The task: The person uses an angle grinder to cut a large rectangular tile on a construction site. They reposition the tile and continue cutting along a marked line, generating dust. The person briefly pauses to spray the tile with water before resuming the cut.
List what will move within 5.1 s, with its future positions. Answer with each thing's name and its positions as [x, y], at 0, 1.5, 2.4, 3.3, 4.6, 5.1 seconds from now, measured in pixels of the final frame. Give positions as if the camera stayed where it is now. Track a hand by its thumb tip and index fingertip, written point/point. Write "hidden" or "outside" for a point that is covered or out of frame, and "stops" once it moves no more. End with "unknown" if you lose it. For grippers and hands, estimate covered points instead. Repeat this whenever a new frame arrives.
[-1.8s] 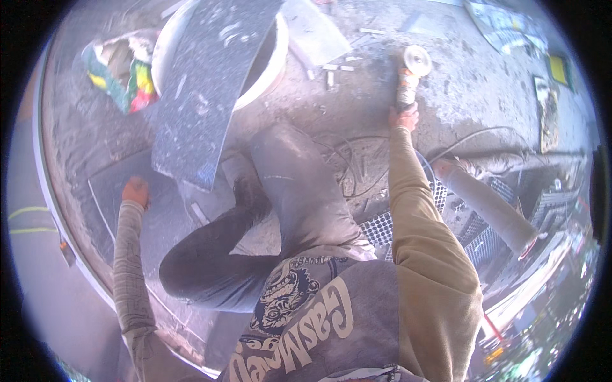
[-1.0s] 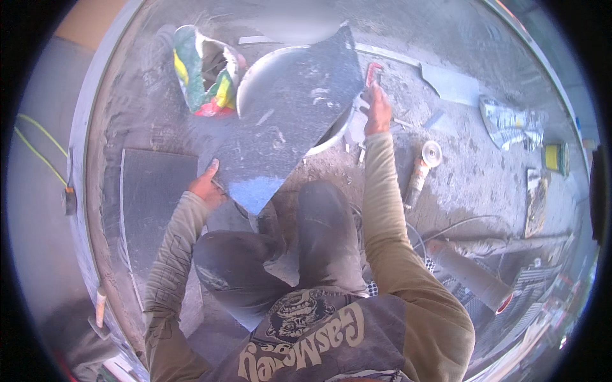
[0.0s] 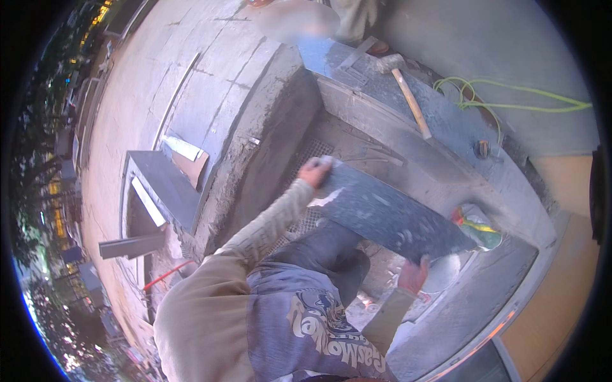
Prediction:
large dark grey mitred tile: [387, 212] [274, 112] [276, 114] [282, 118] [287, 122] [286, 121]
left hand: [331, 160]/[329, 163] [227, 141]/[227, 148] [226, 143]/[233, 155] [234, 139]/[237, 159] [229, 151]/[238, 157] [228, 154]/[239, 161]
right hand: [427, 257]/[425, 246] [297, 73]/[297, 77] [302, 79]/[303, 83] [305, 81]/[307, 85] [286, 42]/[299, 43] [293, 33]/[300, 43]

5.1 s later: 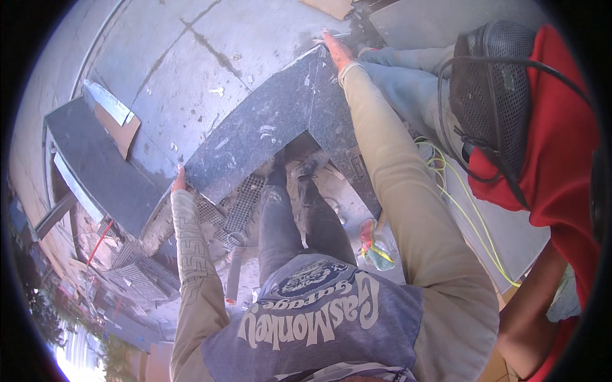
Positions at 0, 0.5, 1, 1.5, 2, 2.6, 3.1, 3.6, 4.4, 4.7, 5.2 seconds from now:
large dark grey mitred tile: [254, 128] [255, 131] [256, 130] [254, 130] [257, 125] [244, 118] [250, 119] [249, 118] [258, 118] [250, 122] [249, 135]
small dark marker: hidden hidden hidden hidden hidden hidden hidden hidden [338, 234] [334, 139] [319, 51]
left hand: [179, 163]/[190, 166] [179, 162]/[189, 165] [180, 161]/[188, 166] [179, 161]/[186, 166] [181, 158]/[192, 162] [174, 156]/[186, 157] [180, 151]/[195, 154] [181, 149]/[195, 148] [188, 147]/[202, 148] [181, 155]/[191, 157] [178, 166]/[188, 168]
right hand: [326, 32]/[324, 42] [315, 42]/[319, 42] [316, 39]/[318, 42] [316, 37]/[315, 40] [331, 34]/[333, 39] [334, 225]/[331, 225] [333, 251]/[331, 249] [340, 240]/[337, 238] [335, 236]/[335, 234] [331, 138]/[333, 134] [307, 50]/[328, 50]

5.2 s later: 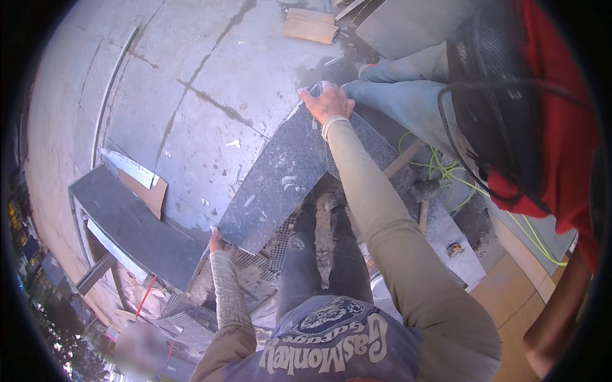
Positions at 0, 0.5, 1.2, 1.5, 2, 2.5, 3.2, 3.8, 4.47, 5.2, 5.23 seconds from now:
large dark grey mitred tile: [274, 183] [273, 186] [275, 184] [273, 182] [276, 180] [277, 175] [276, 174] [271, 179] [283, 178] [288, 171] [287, 175]
small dark marker: [315, 90] [313, 91] [315, 86] [314, 84] [319, 81] [316, 80] [316, 74] hidden hidden hidden hidden
left hand: [212, 226]/[222, 225] [211, 229]/[220, 230] [212, 225]/[222, 226] [211, 224]/[222, 226] [212, 222]/[223, 224] [213, 220]/[224, 222] [212, 221]/[221, 222] [214, 218]/[220, 220] [240, 238]/[244, 244] [301, 169]/[273, 134] [301, 171]/[272, 134]
right hand: [303, 93]/[323, 85] [303, 94]/[321, 87] [303, 89]/[321, 79] [302, 87]/[319, 77] [304, 84]/[326, 73] [304, 85]/[312, 75] [305, 80]/[305, 77] [308, 72]/[314, 70] [326, 68]/[328, 67] [319, 77]/[323, 74] [321, 79]/[327, 75]

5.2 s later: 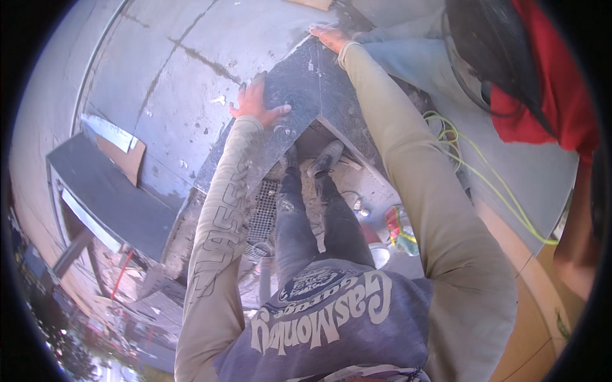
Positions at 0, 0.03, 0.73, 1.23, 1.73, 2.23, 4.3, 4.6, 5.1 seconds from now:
large dark grey mitred tile: [273, 119] [272, 123] [266, 119] [249, 125] stops
blue and white power connector: hidden hidden hidden hidden hidden hidden [360, 199] [363, 199] [351, 207]
left hand: [289, 111]/[261, 76] [289, 113]/[260, 76] [284, 117]/[255, 70] [268, 168]/[257, 153] [336, 279]/[332, 268] [371, 253]/[374, 242] [349, 192]/[349, 185] [363, 198]/[370, 187] [346, 209]/[348, 199]
right hand: [312, 26]/[316, 27] [315, 27]/[319, 26] [365, 191]/[365, 186] [360, 229]/[358, 226] [402, 236]/[394, 227] [379, 289]/[371, 271] [294, 239]/[289, 241] [293, 246]/[288, 253] [299, 253]/[298, 252]

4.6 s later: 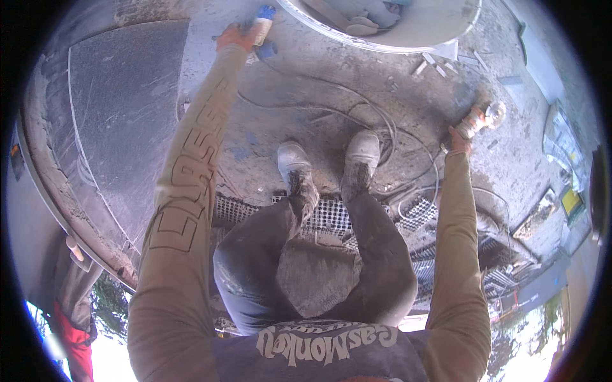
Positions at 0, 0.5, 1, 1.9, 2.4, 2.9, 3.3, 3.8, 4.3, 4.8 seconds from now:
orange and grey angle grinder: [472, 125] [449, 147] [409, 155] [403, 168] [410, 190] [410, 266] outside outside outside outside
blue and white power connector: [262, 26] [270, 65] [376, 144] [378, 145] [382, 173] [354, 242] [284, 365] outside outside outside
blue and white power connector: [262, 53] [262, 53] [262, 53] [262, 53] [267, 49] [285, 278] [254, 376] outside [204, 362] [223, 345]
left hand: [260, 27]/[234, 27] [276, 77]/[262, 75] [380, 159]/[357, 146] [369, 153]/[377, 150] [255, 42]/[261, 51] [319, 220]/[309, 205] [246, 354]/[277, 297] [200, 380]/[205, 363] [170, 315]/[187, 296] [176, 304]/[211, 261]
right hand: [447, 129]/[464, 137] [432, 163]/[432, 159] [387, 181]/[387, 161] [383, 192]/[378, 170] [393, 219]/[396, 193] [380, 310]/[396, 266] outside/[340, 370] outside outside outside

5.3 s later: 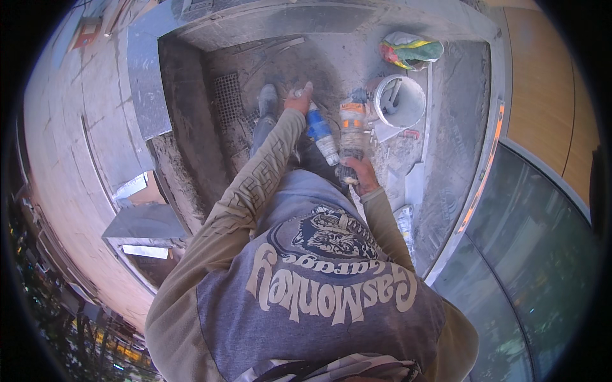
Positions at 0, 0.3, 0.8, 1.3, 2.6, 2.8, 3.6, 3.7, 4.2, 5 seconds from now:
orange and grey angle grinder: [352, 132] [350, 130] [352, 129] [349, 127] [354, 125] [359, 123] [359, 118] [359, 118] [350, 110] [364, 79]
blue and white power connector: [325, 143] [323, 143] [324, 144] [322, 145] [321, 134] [327, 134] [329, 134] [327, 134] [322, 127] hidden
blue and white power connector: [311, 113] [308, 114] [306, 116] [303, 119] [301, 118] [308, 118] [305, 118] [304, 118] [307, 109] [312, 56]
left hand: [311, 84]/[291, 89] [307, 85]/[286, 92] [300, 90]/[285, 97] [299, 95]/[284, 97] [296, 97]/[307, 103] [303, 99]/[303, 111] [304, 104]/[305, 115] [303, 106]/[305, 116] [310, 99]/[297, 111] [317, 76]/[310, 85]
right hand: [345, 159]/[343, 153] [343, 160]/[340, 154] [344, 157]/[343, 149] [343, 158]/[341, 152] [352, 144]/[347, 142] [351, 145]/[349, 141] [349, 135]/[351, 135] [348, 135]/[350, 134] [340, 131]/[342, 129] [352, 86]/[353, 86]

